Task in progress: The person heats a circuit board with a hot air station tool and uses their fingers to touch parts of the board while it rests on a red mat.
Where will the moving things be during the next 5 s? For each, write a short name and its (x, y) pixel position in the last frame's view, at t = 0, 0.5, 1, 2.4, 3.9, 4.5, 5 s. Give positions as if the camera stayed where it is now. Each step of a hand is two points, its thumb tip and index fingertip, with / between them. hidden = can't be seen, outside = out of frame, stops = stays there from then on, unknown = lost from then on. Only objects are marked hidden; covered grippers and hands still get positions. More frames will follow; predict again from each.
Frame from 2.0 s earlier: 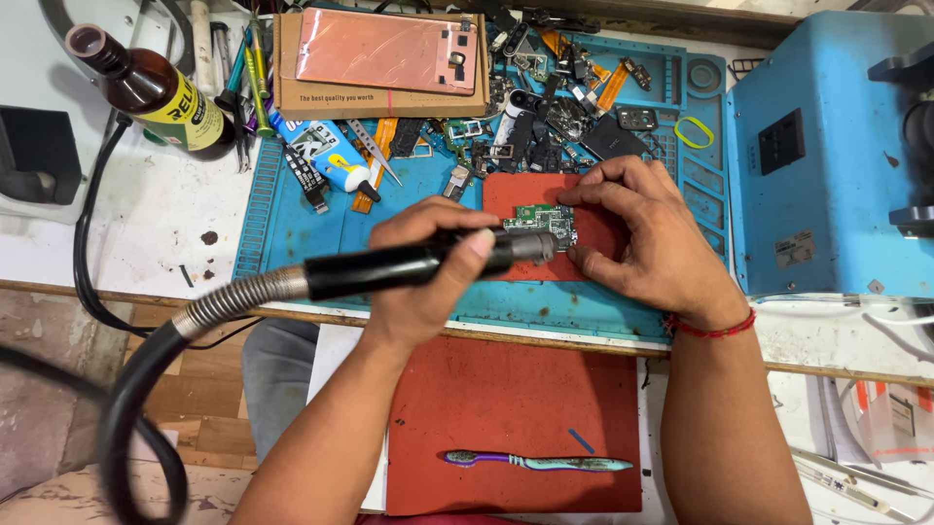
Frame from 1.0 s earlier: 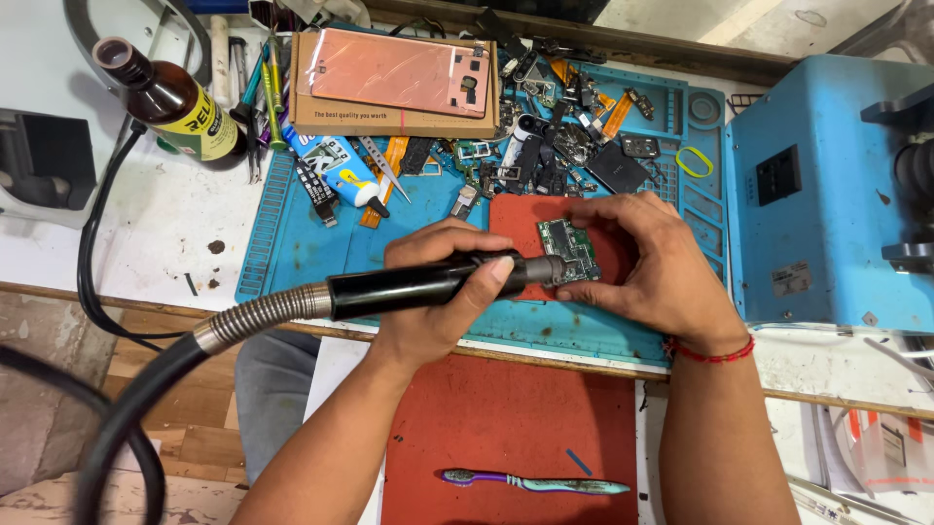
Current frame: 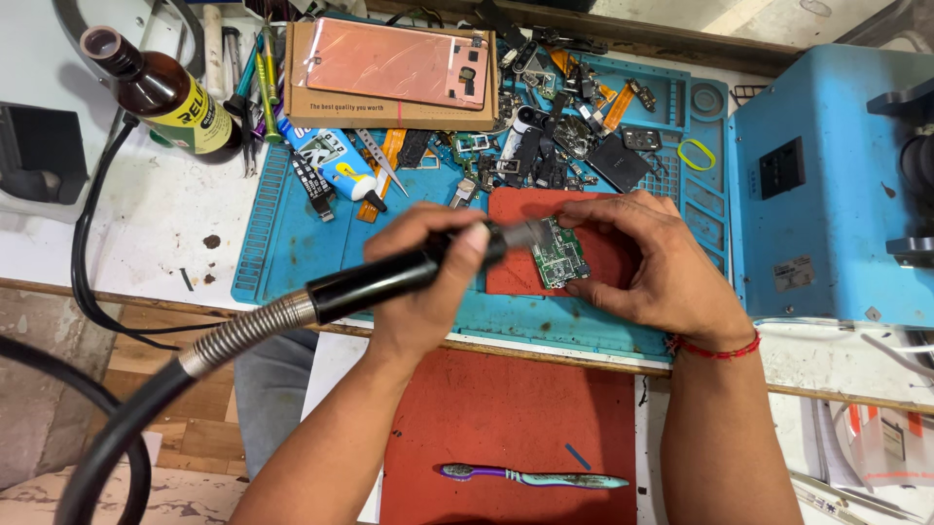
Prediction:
black hot air gun handpiece with hose: (409, 270) (414, 277) (416, 282) (399, 268) (406, 274) (391, 261) (392, 264)
small green circuit board: (558, 252) (559, 241) (559, 234) (552, 238) (553, 239) (562, 217) (558, 223)
left hand: (480, 234)/(475, 222) (487, 250)/(487, 235) (490, 253)/(488, 241) (472, 240)/(480, 242) (475, 237)/(474, 226) (456, 214)/(455, 208) (460, 217)/(456, 206)
right hand: (577, 294)/(569, 214) (589, 264)/(578, 203) (589, 258)/(575, 201) (605, 246)/(591, 206) (583, 255)/(594, 185) (580, 249)/(590, 196) (579, 255)/(582, 198)

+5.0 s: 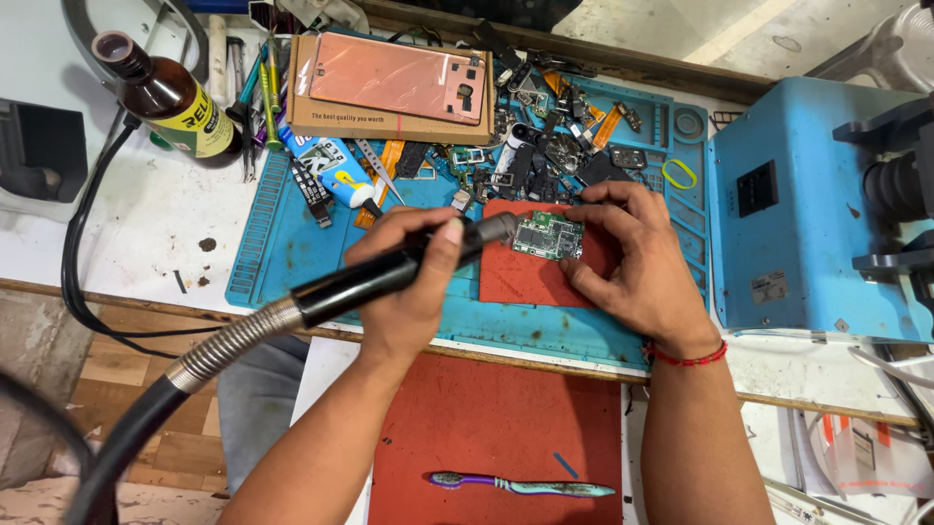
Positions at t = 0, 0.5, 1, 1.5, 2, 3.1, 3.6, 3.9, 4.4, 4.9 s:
black hot air gun handpiece with hose: (390, 271) (389, 267) (399, 275) (404, 281) (398, 275) (406, 283) (400, 270) (418, 283) stops
small green circuit board: (549, 236) (547, 243) (547, 250) (547, 250) (545, 248) (550, 240) (546, 279) (556, 281) stops
left hand: (457, 227)/(453, 217) (456, 225)/(454, 219) (471, 242)/(468, 234) (474, 247)/(470, 235) (463, 232)/(456, 223) (476, 256)/(476, 248) (469, 249)/(471, 247) (488, 266)/(490, 259) stops
right hand: (568, 268)/(572, 214) (574, 273)/(568, 220) (578, 278)/(565, 227) (576, 276)/(566, 224) (573, 277)/(566, 225) (567, 271)/(575, 222) (537, 335)/(591, 277) (525, 322)/(579, 256) stops

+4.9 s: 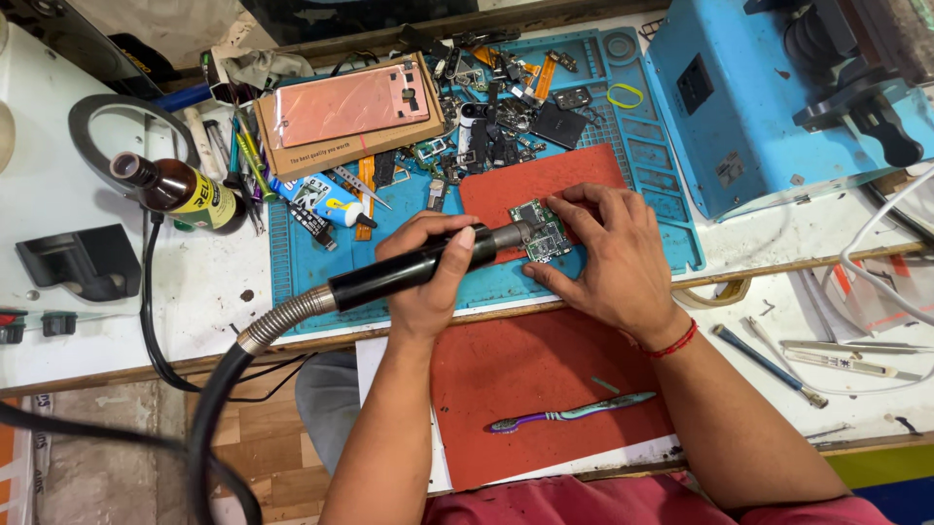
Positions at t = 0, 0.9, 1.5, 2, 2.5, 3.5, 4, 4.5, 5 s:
black hot air gun handpiece with hose: (413, 268) (398, 264) (410, 271) (408, 264) (417, 272) (404, 296) stops
left hand: (467, 237)/(467, 226) (449, 223)/(451, 218) (466, 241)/(470, 232) (457, 228)/(463, 226) (473, 243)/(475, 237) (459, 266)/(460, 251) (449, 248)/(448, 235) (453, 254)/(454, 240) (453, 256)/(453, 244)
right hand: (528, 271)/(553, 200) (548, 265)/(566, 192) (578, 238)/(579, 190) (586, 240)/(564, 193) (574, 236)/(570, 196) (576, 244)/(570, 203) (571, 236)/(563, 196) stops

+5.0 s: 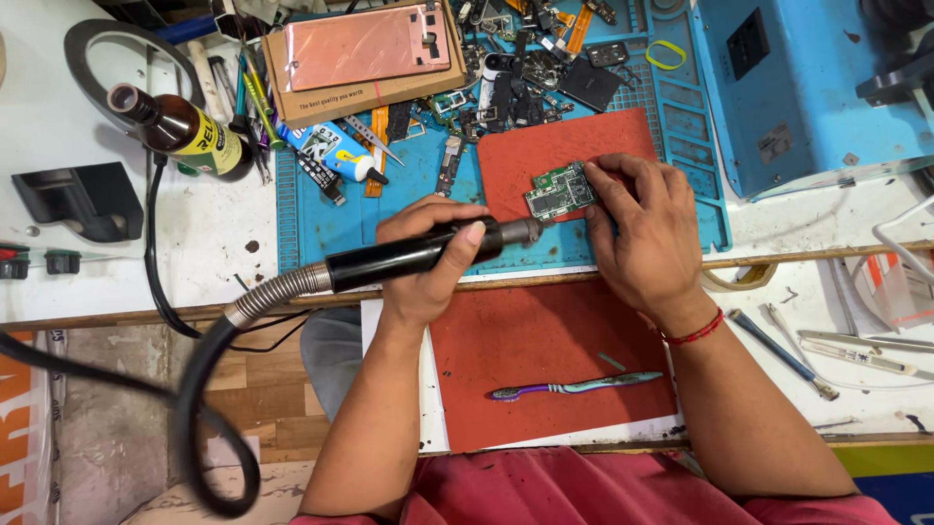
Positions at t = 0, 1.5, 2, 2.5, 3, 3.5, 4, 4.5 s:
small green circuit board: (559, 193) (551, 198) (553, 200) (549, 201) (549, 206) (551, 199) (545, 206) (544, 205)
left hand: (467, 222)/(467, 209) (467, 217)/(467, 205) (468, 225)/(470, 209) (469, 225)/(468, 209) (462, 237)/(467, 223) (461, 229)/(464, 209) (473, 241)/(473, 222) (469, 238)/(468, 221)
right hand: (593, 211)/(587, 165) (564, 230)/(579, 166) (569, 225)/(581, 168) (570, 225)/(581, 172) (569, 231)/(576, 180) (576, 212)/(678, 121) (558, 234)/(575, 165) (562, 232)/(573, 167)

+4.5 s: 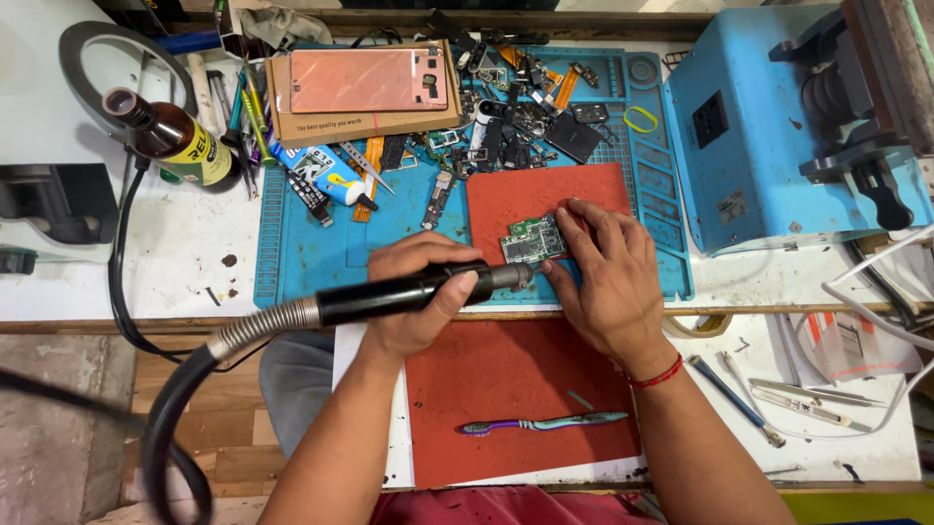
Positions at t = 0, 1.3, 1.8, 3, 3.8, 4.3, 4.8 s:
black hot air gun handpiece with hose: (407, 292) (389, 285) (393, 283) (390, 287) (388, 286) (397, 293) (386, 297)
left hand: (463, 266)/(461, 250) (442, 244)/(440, 229) (449, 246)/(446, 235) (449, 253)/(446, 235) (451, 260)/(449, 245) (460, 267)/(454, 248) (442, 268)/(445, 255)

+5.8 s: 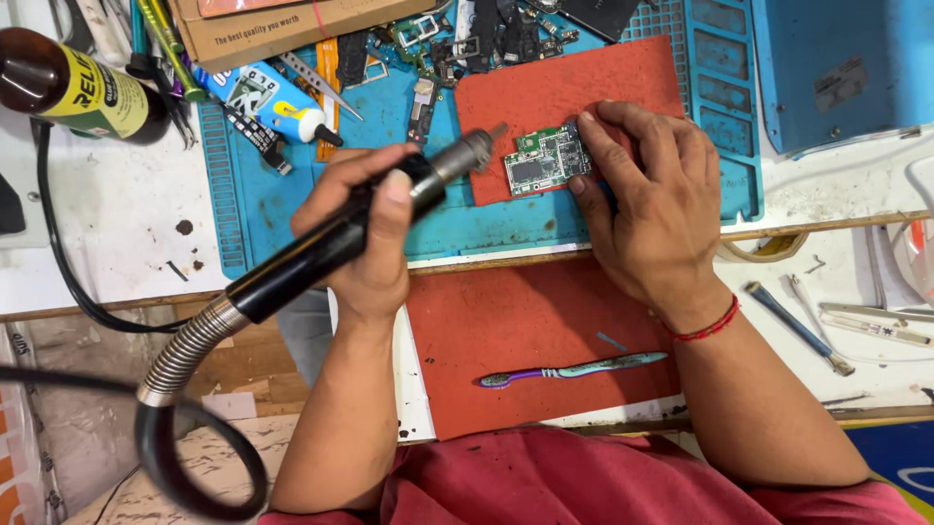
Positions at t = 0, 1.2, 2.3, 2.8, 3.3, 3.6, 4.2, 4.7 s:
black hot air gun handpiece with hose: (339, 241) (373, 231) (345, 197) (352, 190) (354, 192) (349, 194) (374, 206) (332, 208)
small green circuit board: (547, 159) (534, 161) (509, 150) stops
left hand: (416, 194)/(414, 163) (438, 180)/(442, 162) (402, 136)/(417, 130) (407, 129)/(413, 125) (406, 135)/(414, 128) (411, 138)/(423, 136) (429, 160)/(434, 150) (400, 159)/(419, 152)
right hand: (576, 180)/(585, 121) (559, 188)/(575, 129) (571, 170)/(530, 99) (566, 170)/(533, 109) (566, 166)/(538, 102) (568, 159)/(557, 73) (555, 177)/(531, 90) (707, 177)/(632, 170)

